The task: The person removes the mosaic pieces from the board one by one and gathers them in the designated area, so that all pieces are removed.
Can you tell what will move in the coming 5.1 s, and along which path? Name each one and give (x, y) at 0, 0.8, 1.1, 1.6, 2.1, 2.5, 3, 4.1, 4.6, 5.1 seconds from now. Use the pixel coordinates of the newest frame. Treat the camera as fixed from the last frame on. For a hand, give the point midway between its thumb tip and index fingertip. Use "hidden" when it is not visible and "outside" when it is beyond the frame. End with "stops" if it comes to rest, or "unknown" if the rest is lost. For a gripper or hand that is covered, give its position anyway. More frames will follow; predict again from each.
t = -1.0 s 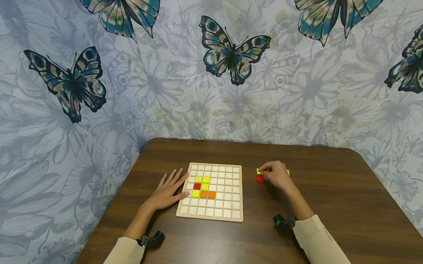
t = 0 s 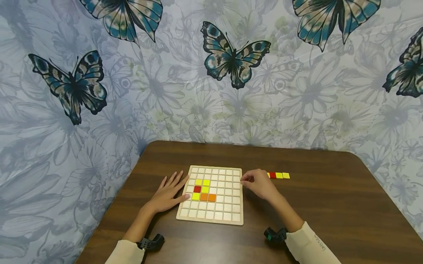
orange square mosaic tile: (212, 198) (212, 198) (212, 198) (212, 198) (212, 198) (211, 197) (212, 198) (221, 195) (229, 193) (237, 187)
right hand: (236, 182) (217, 193) (212, 195) (207, 196) (207, 196) (207, 197) (207, 195) (217, 192) (225, 190) (232, 185)

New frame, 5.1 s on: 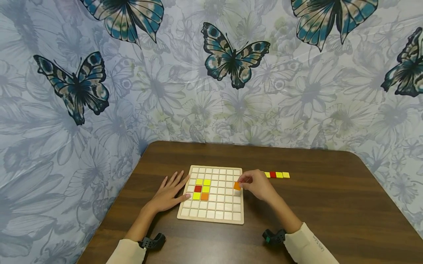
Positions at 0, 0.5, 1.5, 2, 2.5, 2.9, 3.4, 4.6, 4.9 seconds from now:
orange square mosaic tile: (237, 186) (245, 181) (261, 174) (266, 174) (267, 177) stops
right hand: (233, 184) (241, 180) (258, 172) (262, 172) (264, 174) (264, 176) (264, 178) (263, 174) (260, 172)

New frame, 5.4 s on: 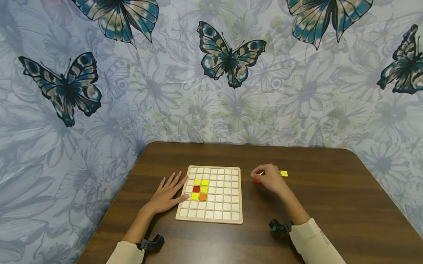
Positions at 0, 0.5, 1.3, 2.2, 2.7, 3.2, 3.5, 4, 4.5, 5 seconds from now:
yellow square mosaic tile: (205, 183) (205, 183) (205, 183) (205, 183) (205, 183) (205, 182) (205, 182) (205, 182) (211, 181) (219, 180)
right hand: (246, 175) (233, 183) (214, 188) (203, 181) (202, 182) (201, 179) (201, 180) (201, 179) (206, 178) (215, 177)

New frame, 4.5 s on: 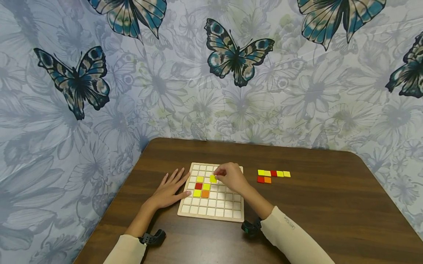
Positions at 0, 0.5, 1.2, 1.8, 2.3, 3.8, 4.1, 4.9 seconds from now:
yellow square mosaic tile: (213, 179) (222, 178) (236, 180) (248, 179) (257, 177) (274, 176) (276, 177) (276, 180)
right hand: (209, 177) (218, 176) (233, 178) (245, 178) (254, 174) (271, 173) (273, 175) (272, 178)

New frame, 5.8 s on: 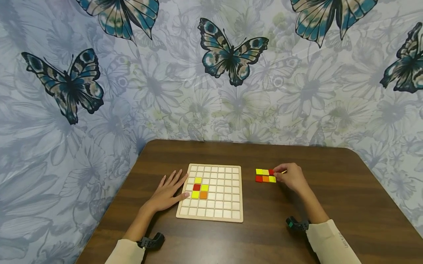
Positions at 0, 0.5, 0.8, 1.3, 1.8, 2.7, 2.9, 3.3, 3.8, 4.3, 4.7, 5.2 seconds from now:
right hand: (268, 173) (255, 174) (243, 179) (225, 186) (209, 189) (202, 187) (202, 187) (201, 186) (200, 185) (200, 187) (200, 185) (206, 184)

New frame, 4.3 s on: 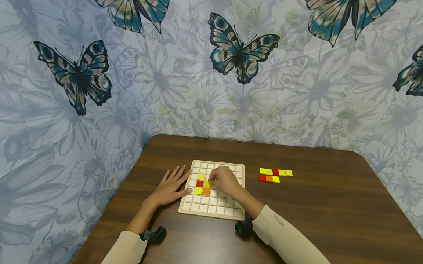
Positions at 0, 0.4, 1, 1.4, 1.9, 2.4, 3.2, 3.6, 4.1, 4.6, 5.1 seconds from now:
yellow square mosaic tile: (207, 185) (207, 184) (214, 183) (222, 183) (233, 182) (241, 181) (253, 175) (261, 171) (268, 169) (274, 170) (280, 172)
right hand: (204, 183) (204, 182) (210, 181) (219, 181) (230, 182) (239, 180) (251, 174) (259, 170) (266, 168) (272, 168) (278, 169)

